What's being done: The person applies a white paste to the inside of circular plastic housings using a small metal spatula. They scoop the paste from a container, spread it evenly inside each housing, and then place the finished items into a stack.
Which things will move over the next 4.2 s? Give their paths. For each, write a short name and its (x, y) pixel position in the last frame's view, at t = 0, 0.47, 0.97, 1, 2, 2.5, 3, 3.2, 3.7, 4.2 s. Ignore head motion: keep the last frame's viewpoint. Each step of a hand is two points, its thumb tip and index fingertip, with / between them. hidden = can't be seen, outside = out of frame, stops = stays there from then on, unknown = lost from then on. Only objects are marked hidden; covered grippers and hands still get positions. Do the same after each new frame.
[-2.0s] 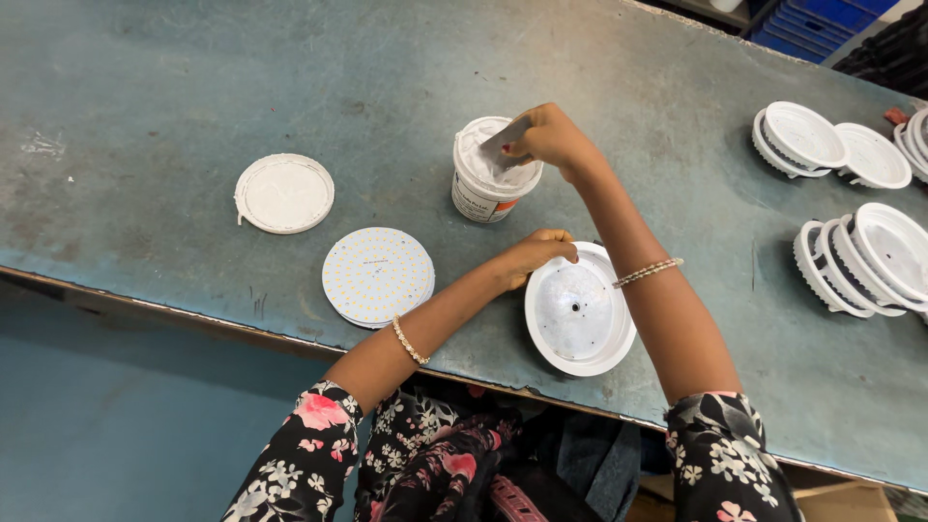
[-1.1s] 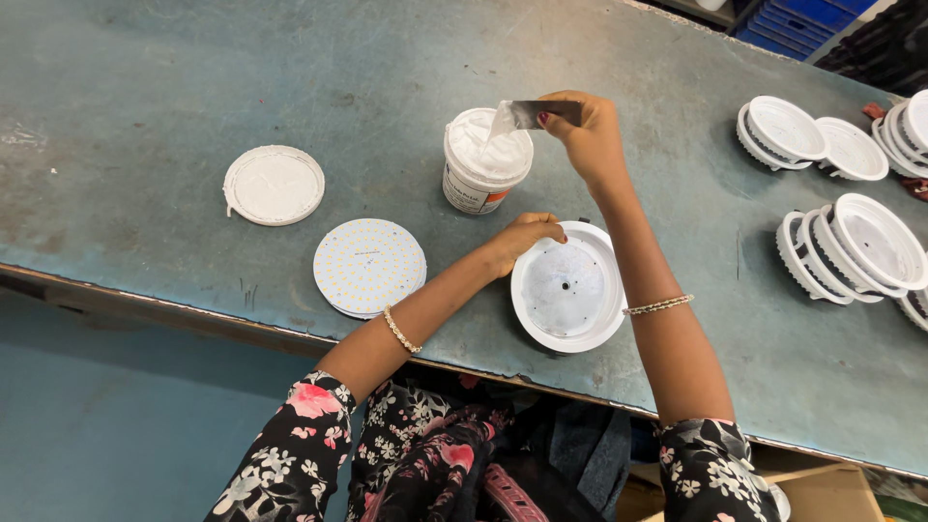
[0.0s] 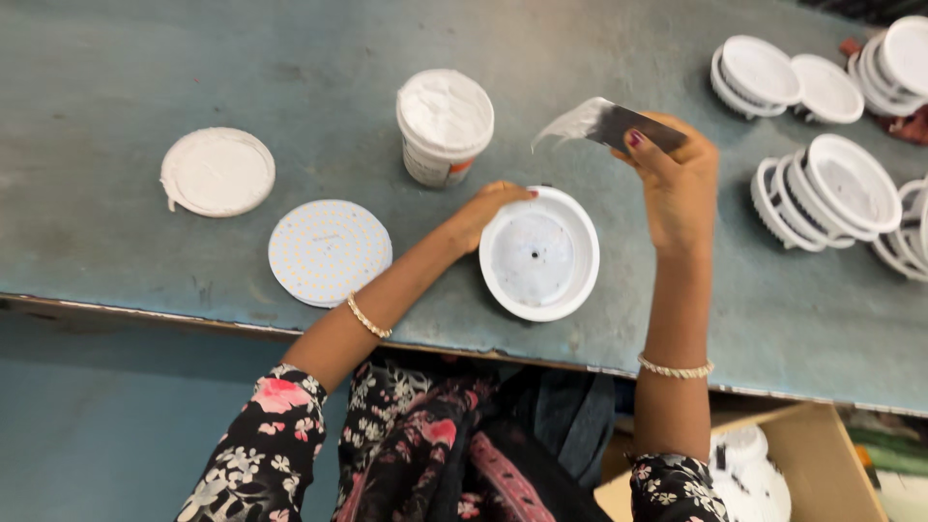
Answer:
small metal spatula: (631, 128) (569, 247) (551, 266) (551, 267) (552, 234) (528, 295) (576, 272) (567, 280) (530, 286) (566, 271)
left hand: (531, 193)/(527, 197) (527, 195)/(520, 197) (531, 205)/(525, 200) (531, 205)/(528, 199) (544, 208)/(562, 197) (543, 204)/(561, 197) (545, 209)/(559, 198) (545, 211)/(560, 196) (537, 209)/(553, 193) (537, 210)/(553, 194)
right hand: (631, 139)/(629, 124) (580, 264)/(577, 241) (566, 298)/(554, 268) (570, 294)/(558, 266) (546, 236)/(547, 217) (543, 306)/(517, 286) (581, 279)/(573, 264) (567, 286)/(564, 271) (524, 286)/(529, 276) (568, 275)/(559, 257)

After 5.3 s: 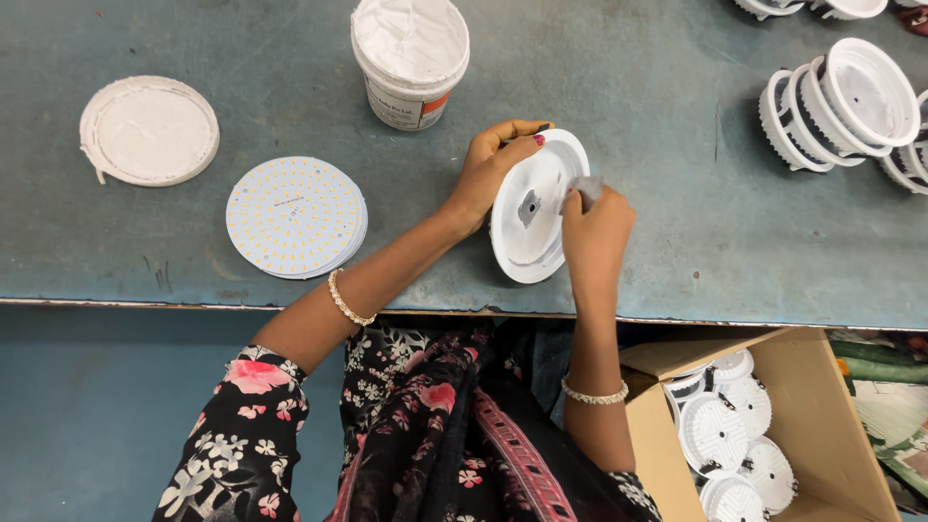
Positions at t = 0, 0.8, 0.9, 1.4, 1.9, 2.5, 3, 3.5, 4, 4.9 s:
small metal spatula: (584, 193) (552, 179) (551, 181) (569, 232) (558, 275) (535, 235) (521, 184) (549, 251) (568, 230) (614, 226)
white round plastic housing: (538, 206) (541, 211) (542, 214) (547, 219) (546, 220) (547, 213) (535, 213) (543, 213) (566, 221) (568, 213)
left hand: (536, 139)/(551, 130) (536, 134)/(550, 133) (535, 133)/(550, 132) (537, 136)/(551, 133) (536, 139)/(552, 132) (537, 142)/(555, 133) (532, 134)/(549, 130) (531, 127)/(546, 124) (529, 117)/(543, 115) (364, 202)/(280, 113)
right hand: (572, 193)/(576, 195) (558, 192)/(547, 171) (558, 194)/(546, 170) (566, 238)/(552, 217) (554, 269)/(544, 247) (528, 231)/(528, 217) (533, 191)/(527, 170) (566, 259)/(543, 240) (580, 238)/(563, 214) (633, 233)/(620, 211)

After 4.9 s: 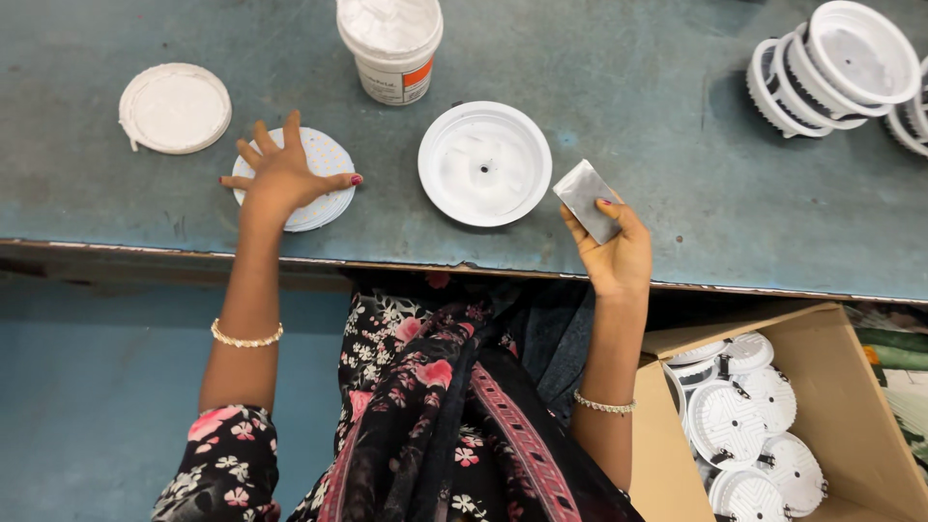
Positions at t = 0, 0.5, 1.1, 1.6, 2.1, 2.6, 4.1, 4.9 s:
small metal spatula: (590, 202) (570, 218) (485, 212) (487, 231) (548, 210) (545, 235) (539, 202) (540, 237)
round LED board: (297, 177) (343, 103) (474, 215) (482, 207) (513, 226) (516, 217) (521, 225) (524, 207)
left hand: (360, 189)/(291, 116) (353, 146)/(346, 72) (414, 207)/(481, 184) (421, 205)/(490, 177) (482, 231)/(512, 178) (487, 213)/(513, 178) (487, 191)/(524, 196) (461, 158)/(535, 172)
right hand: (607, 206)/(596, 187) (594, 227)/(578, 193) (490, 244)/(488, 189) (505, 263)/(499, 230) (541, 206)/(539, 210) (534, 228)/(542, 204) (544, 211)/(539, 185) (555, 255)/(551, 231)

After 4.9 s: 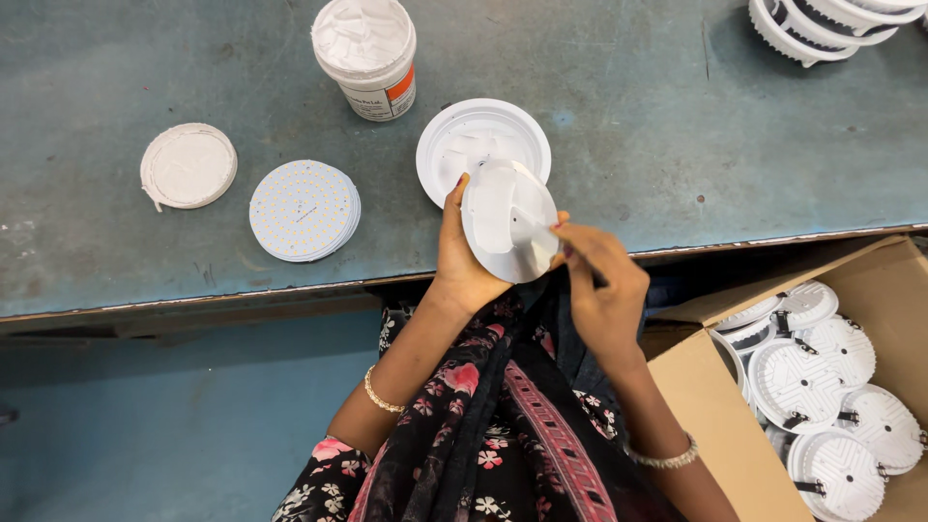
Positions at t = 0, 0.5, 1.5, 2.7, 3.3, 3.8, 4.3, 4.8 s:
small metal spatula: (548, 238) (534, 266) (554, 249) (523, 231) (524, 211) (578, 241) (567, 278) (805, 149)
round LED board: (509, 220) (502, 206) (506, 191) (490, 211) (508, 220) (517, 224) (490, 213) (470, 154)
left hand: (456, 177)/(532, 174) (448, 175)/(522, 164) (500, 209)/(493, 146) (445, 201)/(498, 169) (476, 202)/(524, 187) (462, 191)/(534, 179) (427, 180)/(504, 164) (510, 171)/(474, 109)
right hand: (568, 253)/(556, 230) (547, 276)/(536, 245) (548, 245)/(547, 229) (533, 236)/(518, 208) (528, 217)/(518, 187) (569, 248)/(556, 222) (580, 283)/(567, 258) (794, 152)/(804, 133)

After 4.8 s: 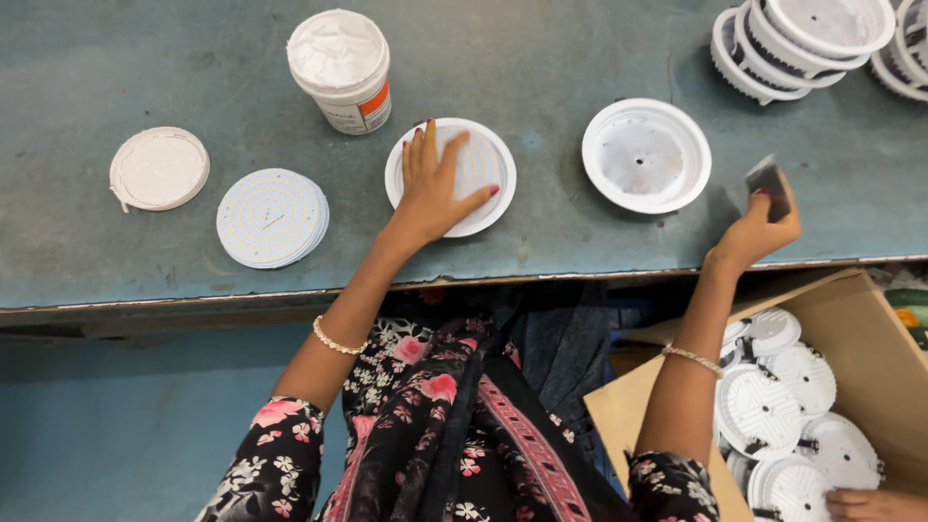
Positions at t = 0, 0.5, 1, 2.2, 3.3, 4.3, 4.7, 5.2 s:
small metal spatula: (768, 190) (767, 220) (754, 217) (735, 228) (755, 221) (726, 208) (716, 209) (738, 215)
white round plastic housing: (451, 177) (485, 189) (523, 177) outside (512, 28) stops
round LED board: (455, 174) (492, 185) (539, 177) hidden hidden hidden hidden hidden
white round plastic housing: (645, 155) (645, 155) (645, 155) (645, 155) (645, 155) (630, 179) (561, 198) (461, 230)
left hand: (492, 192)/(462, 133) (430, 200)/(418, 185) (450, 182)/(444, 188) (684, 138)/(691, 128) (569, 188)/(572, 176) (584, 174)/(569, 172) (516, 194)/(519, 174) (402, 316)/(410, 302)
right hand: (759, 193)/(768, 176) (760, 219)/(768, 203) (746, 220)/(753, 203) outside (762, 222)/(765, 204) (722, 212)/(728, 198) (711, 212)/(717, 201) (729, 215)/(739, 202)

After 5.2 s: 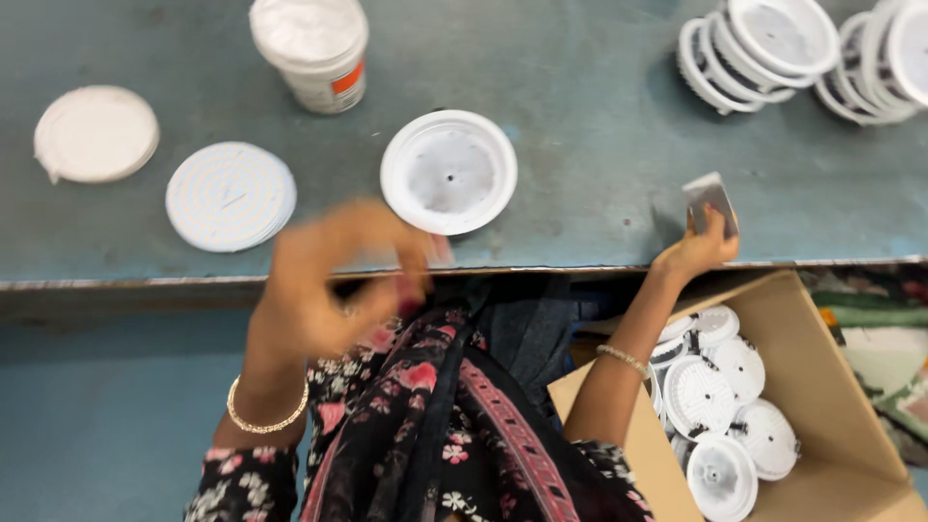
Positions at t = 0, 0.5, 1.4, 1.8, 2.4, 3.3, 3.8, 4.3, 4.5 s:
small metal spatula: (710, 206) outside outside outside outside (510, 149) (479, 184) (505, 165) (493, 150)
left hand: (392, 272)/(406, 254) outside/(431, 515) (380, 504)/(432, 477) (345, 511)/(390, 483) (413, 158)/(387, 146) (426, 158)/(422, 184) stops
right hand: (703, 206)/(713, 194) outside outside outside outside (524, 156)/(511, 138) (499, 217)/(480, 195) (510, 156)/(522, 165) (490, 144)/(507, 156)

